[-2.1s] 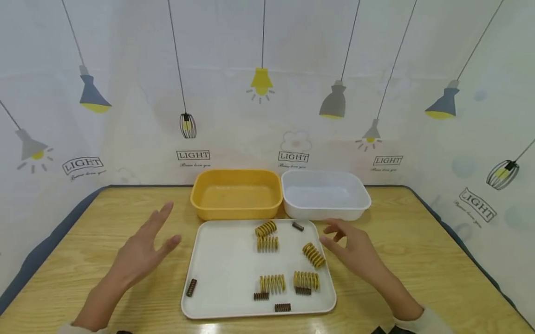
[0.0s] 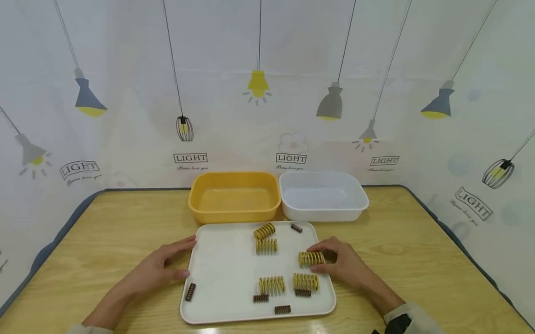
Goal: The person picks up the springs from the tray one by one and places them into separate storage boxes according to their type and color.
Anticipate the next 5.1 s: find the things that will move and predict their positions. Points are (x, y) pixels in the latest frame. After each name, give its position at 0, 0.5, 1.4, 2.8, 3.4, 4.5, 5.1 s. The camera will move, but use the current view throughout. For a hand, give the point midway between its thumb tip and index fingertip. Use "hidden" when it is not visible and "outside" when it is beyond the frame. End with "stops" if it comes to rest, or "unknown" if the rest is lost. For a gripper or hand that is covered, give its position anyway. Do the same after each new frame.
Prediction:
large yellow spring: (311, 259) (311, 255) (277, 191) (239, 180) (228, 189) (222, 194) (217, 195)
right hand: (308, 254) (309, 251) (274, 191) (240, 181) (229, 188) stops

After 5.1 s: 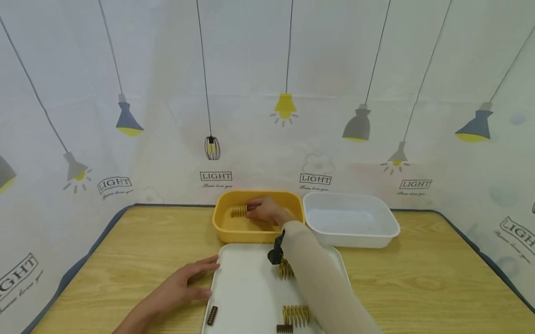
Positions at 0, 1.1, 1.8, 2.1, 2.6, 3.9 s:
right hand: (248, 207) (264, 197) (302, 232) (303, 245) (299, 256) (292, 268)

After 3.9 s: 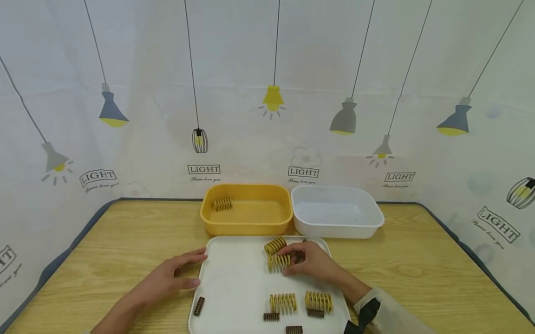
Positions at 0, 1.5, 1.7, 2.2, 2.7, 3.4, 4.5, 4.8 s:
large yellow spring: (279, 263) (268, 205) (262, 203) (251, 192) (241, 201) (247, 214) (245, 201) (245, 201)
right hand: (280, 260) (270, 207) (264, 203) (252, 193) (245, 200) (249, 211) (257, 196) (256, 194)

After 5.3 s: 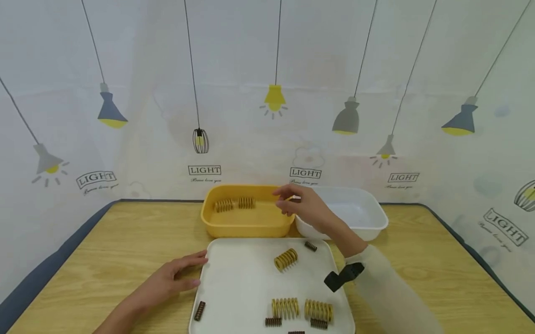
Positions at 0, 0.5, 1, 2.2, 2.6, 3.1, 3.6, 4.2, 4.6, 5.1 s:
small brown spring: (310, 246) (310, 246) (310, 246) (311, 247) (310, 251) (311, 255) (311, 255) (315, 251) (317, 245) (324, 226)
right hand: (276, 199) (305, 220) (316, 235) (310, 243) (310, 245) (310, 249) (311, 251) (313, 248) (315, 241) (323, 225)

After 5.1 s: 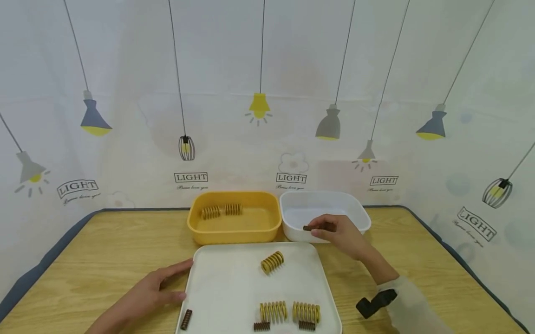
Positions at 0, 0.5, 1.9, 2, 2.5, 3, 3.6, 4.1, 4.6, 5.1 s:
small brown spring: (308, 227) (311, 211) (305, 213) (305, 213) (305, 217) (303, 209) stops
right hand: (309, 227) (311, 212) (305, 213) (305, 214) (304, 216) (310, 206) (311, 200) (298, 218) (282, 247) (281, 250)

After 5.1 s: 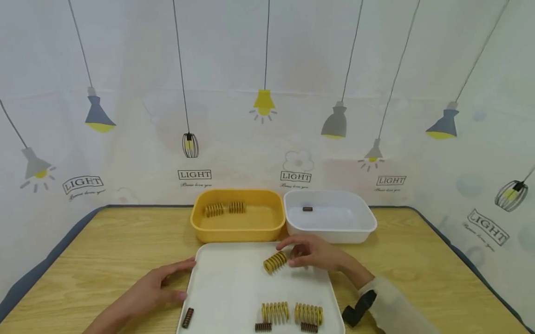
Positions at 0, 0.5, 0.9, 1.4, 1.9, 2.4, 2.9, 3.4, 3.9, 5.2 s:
large yellow spring: (275, 262) (275, 262) (276, 264) (277, 263) (276, 264) (270, 252) (268, 224) (256, 211) (248, 209) (238, 223)
right hand: (284, 250) (276, 243) (275, 250) (275, 261) (274, 263) (267, 252) (265, 225) (255, 212) (247, 208) (239, 219)

